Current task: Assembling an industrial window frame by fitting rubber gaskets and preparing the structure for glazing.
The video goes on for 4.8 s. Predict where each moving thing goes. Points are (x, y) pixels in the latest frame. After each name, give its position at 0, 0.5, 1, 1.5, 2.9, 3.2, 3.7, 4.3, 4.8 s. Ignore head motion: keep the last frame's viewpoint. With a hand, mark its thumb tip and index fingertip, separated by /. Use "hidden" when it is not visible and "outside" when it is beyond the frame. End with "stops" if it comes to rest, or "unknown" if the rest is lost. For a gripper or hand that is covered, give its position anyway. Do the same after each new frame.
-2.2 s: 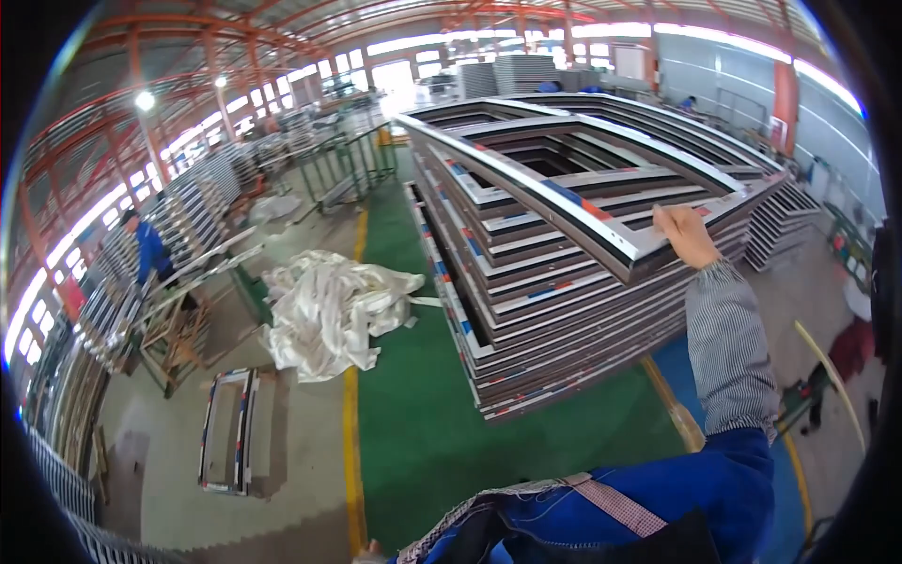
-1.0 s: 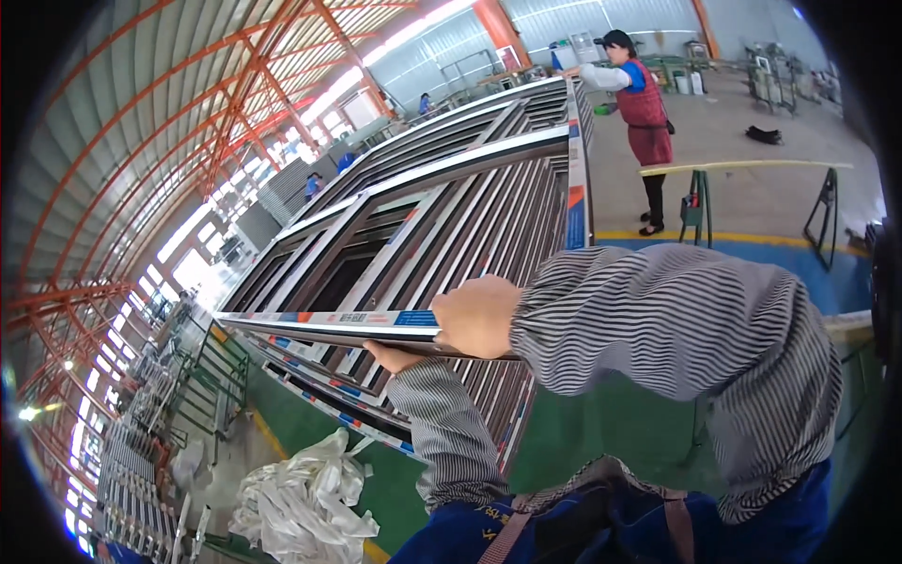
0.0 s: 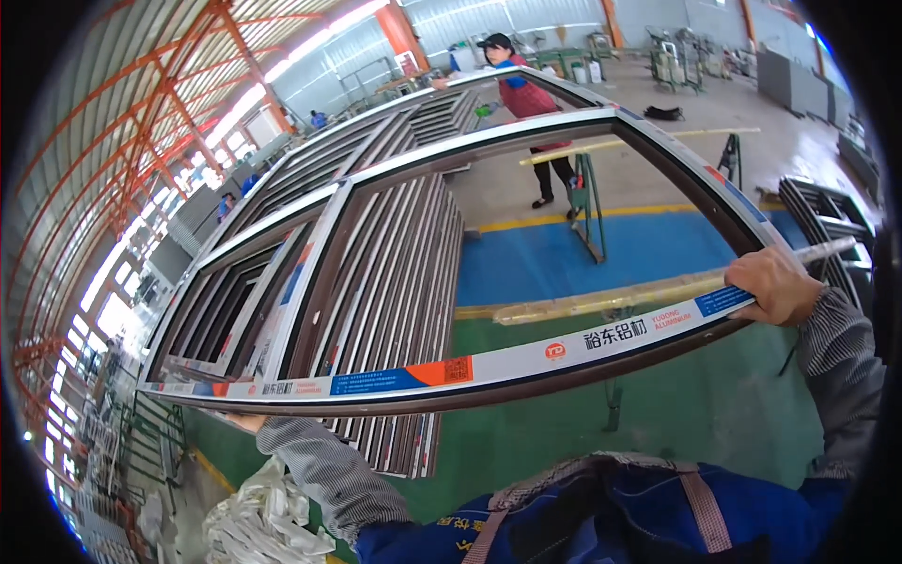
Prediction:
large aluminium window frame: (423, 176) (521, 193) (549, 200) (523, 193) (531, 217) (593, 209) stops
left hand: (233, 405)/(216, 390) (325, 288)/(320, 274) (380, 295)/(389, 283) (354, 330)/(363, 326) (423, 371)/(420, 379) (467, 386)/(465, 394) (488, 425)/(491, 424) (563, 496)/(567, 490) outside
right hand: (737, 317)/(739, 288) (734, 394)/(747, 370) (724, 373)/(741, 354) (724, 373)/(743, 350) (709, 409)/(733, 359) outside outside outside outside

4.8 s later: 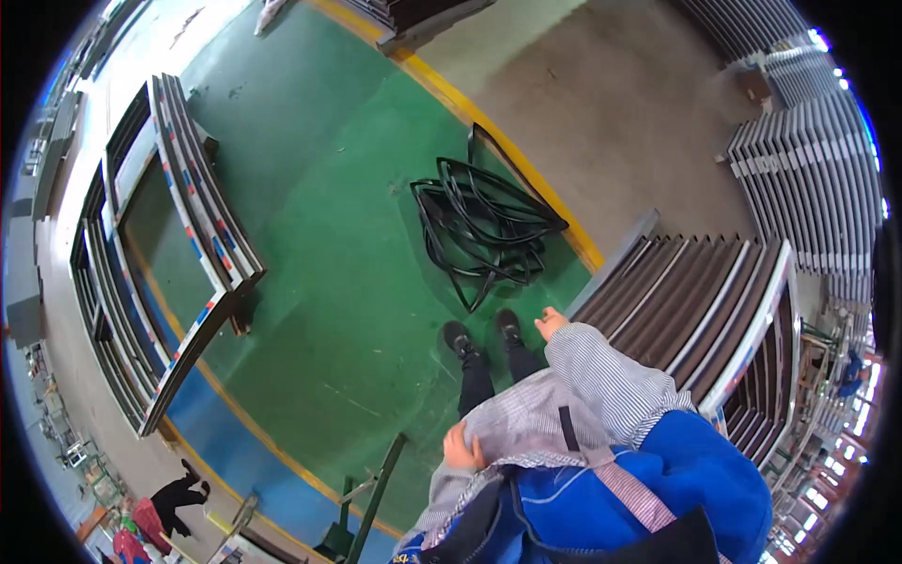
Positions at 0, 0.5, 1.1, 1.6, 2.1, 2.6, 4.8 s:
black rubber gasket loop: hidden (491, 220) (538, 118) hidden hidden outside hidden
left hand: (475, 437)/(463, 421) (484, 428)/(474, 415) (483, 406)/(457, 390) (419, 533)/outside outside outside unknown
right hand: (533, 321)/(545, 310) (489, 253)/(498, 228) (645, 78)/(622, 99) unknown

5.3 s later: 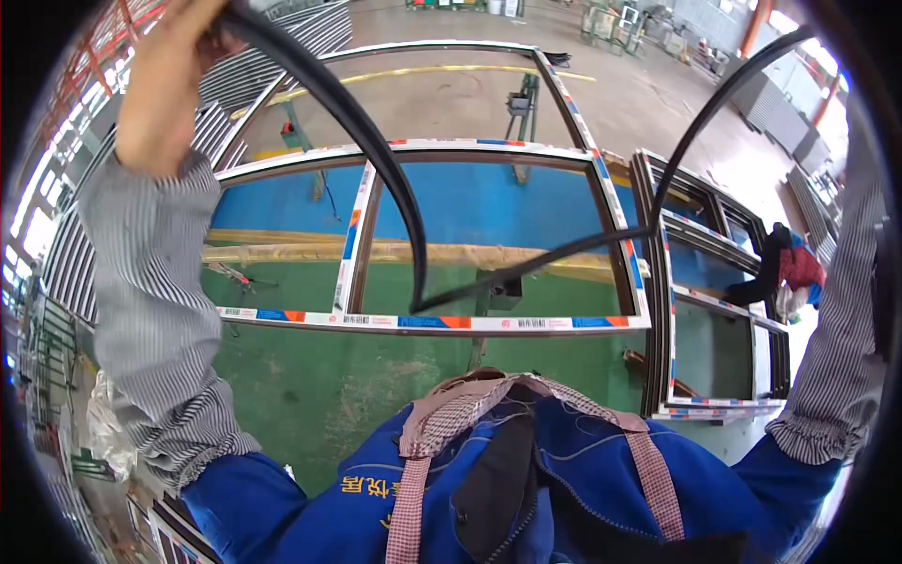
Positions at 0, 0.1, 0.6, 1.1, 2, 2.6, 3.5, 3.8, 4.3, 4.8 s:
black rubber gasket loop: (514, 197) (540, 182) (626, 84) (518, 102) (494, 212) (493, 226) (467, 199) (462, 199) stops
left hand: outside (297, 17)/(305, 19) outside outside (406, 177)/(417, 186) (437, 164)/(426, 158) (449, 155)/(455, 162) (451, 155)/(456, 160) (451, 153)/(457, 159) (424, 168)/(414, 165)

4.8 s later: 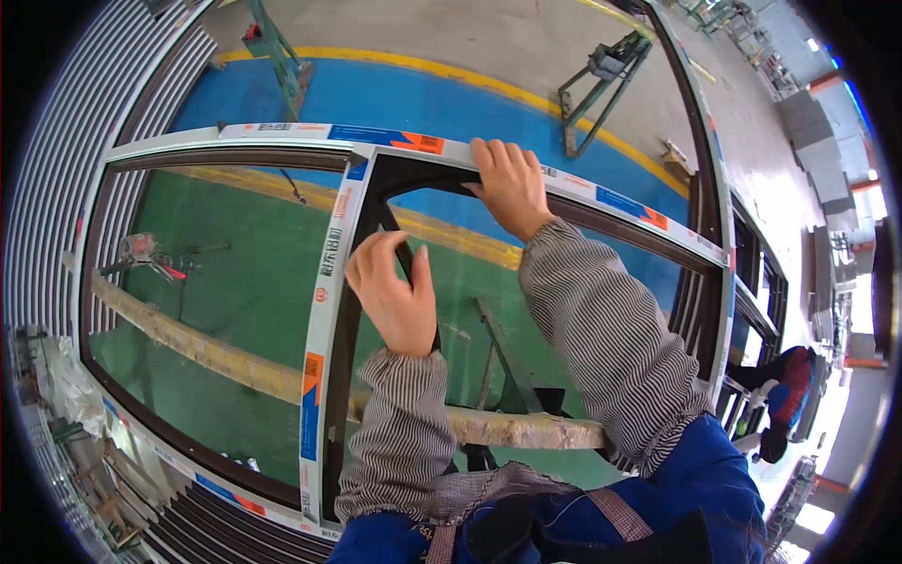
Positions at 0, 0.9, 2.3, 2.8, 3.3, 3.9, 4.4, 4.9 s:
black rubber gasket loop: (479, 289) (458, 291) (471, 294) (493, 342) (493, 429) (474, 445) (458, 454) (461, 461)
left hand: (421, 243)/(398, 232) (380, 203)/(379, 189) (380, 190)/(385, 178) (370, 193)/(379, 197) (393, 468)/(397, 453) (347, 469)/(332, 448) (327, 470)/(319, 449) (375, 515)/(378, 506)
right hand: (472, 184)/(476, 144) (429, 172)/(428, 137) (439, 161)/(449, 135) (442, 380)/(419, 393) (416, 448)/(382, 438) (465, 512)/(451, 496) (450, 506)/(440, 498) (449, 518)/(441, 510)

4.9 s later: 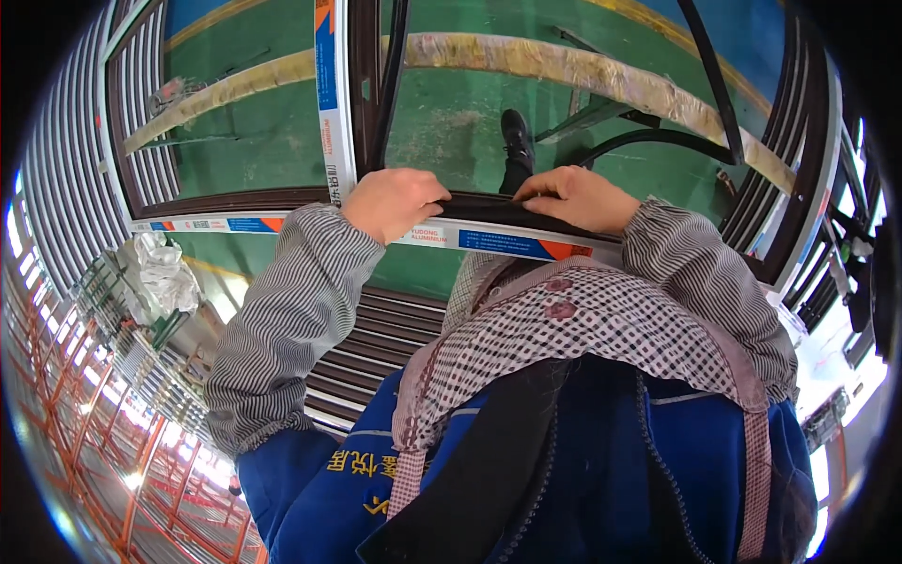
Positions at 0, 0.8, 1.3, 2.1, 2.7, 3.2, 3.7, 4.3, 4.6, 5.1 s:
black rubber gasket loop: (543, 127) (545, 118) (544, 115) (581, 101) (568, 37) (652, 62) (789, 149) (732, 108) (722, 114) (702, 130)
left hand: (434, 210)/(439, 200) (438, 228)/(437, 208) (440, 236)/(437, 218) (505, 218)/(509, 167) (638, 185)/(612, 172) (656, 231)/(670, 203) (640, 243)/(647, 211) (699, 180)/(695, 168) (706, 194)/(704, 186) (737, 241)/(741, 230)
right hand: (529, 209)/(521, 204) (513, 233)/(521, 214) (493, 250)/(486, 224) (626, 227)/(650, 198) (728, 296)/(732, 282) (681, 140)/(706, 123) unknown

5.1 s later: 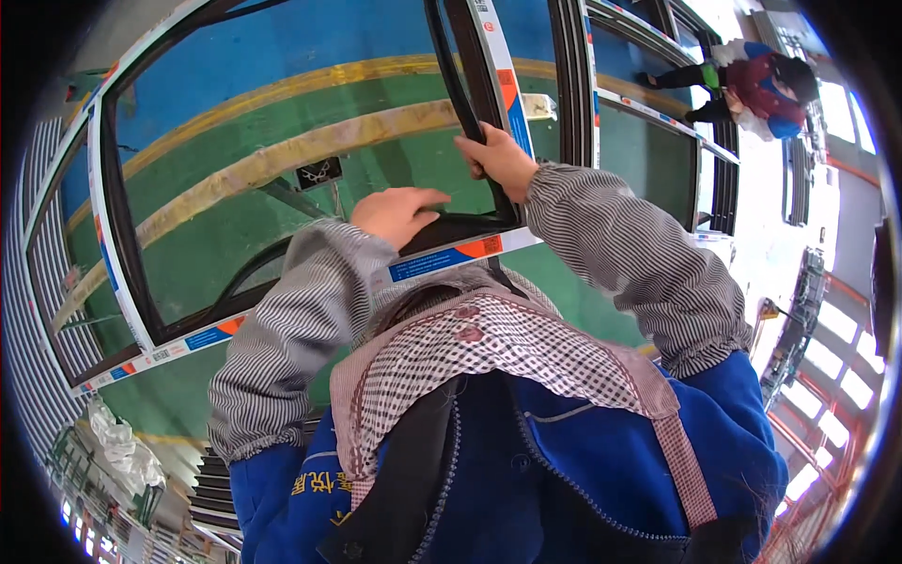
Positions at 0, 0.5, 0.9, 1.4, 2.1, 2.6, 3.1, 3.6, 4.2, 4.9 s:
black rubber gasket loop: (317, 155) (324, 168) (325, 173) (323, 170) (330, 164) (319, 168) (317, 171) (300, 161) (272, 184) (265, 195)
left hand: (435, 215)/(444, 200) (445, 234)/(445, 227) (470, 231)/(466, 227) (465, 233)/(466, 228) (467, 235)/(467, 230) (453, 264)/(460, 239) (408, 270)/(413, 245) (362, 283)/(362, 257) (262, 279)/(263, 267) (268, 298)/(269, 287)
right hand: (451, 142)/(457, 144) (453, 130)/(466, 134) (465, 140)/(474, 112) (516, 239)/(501, 224) (501, 247)/(488, 206) (472, 251)/(465, 221) (451, 260)/(444, 245) (406, 271)/(393, 257) (317, 273)/(319, 251) (316, 281)/(320, 270)

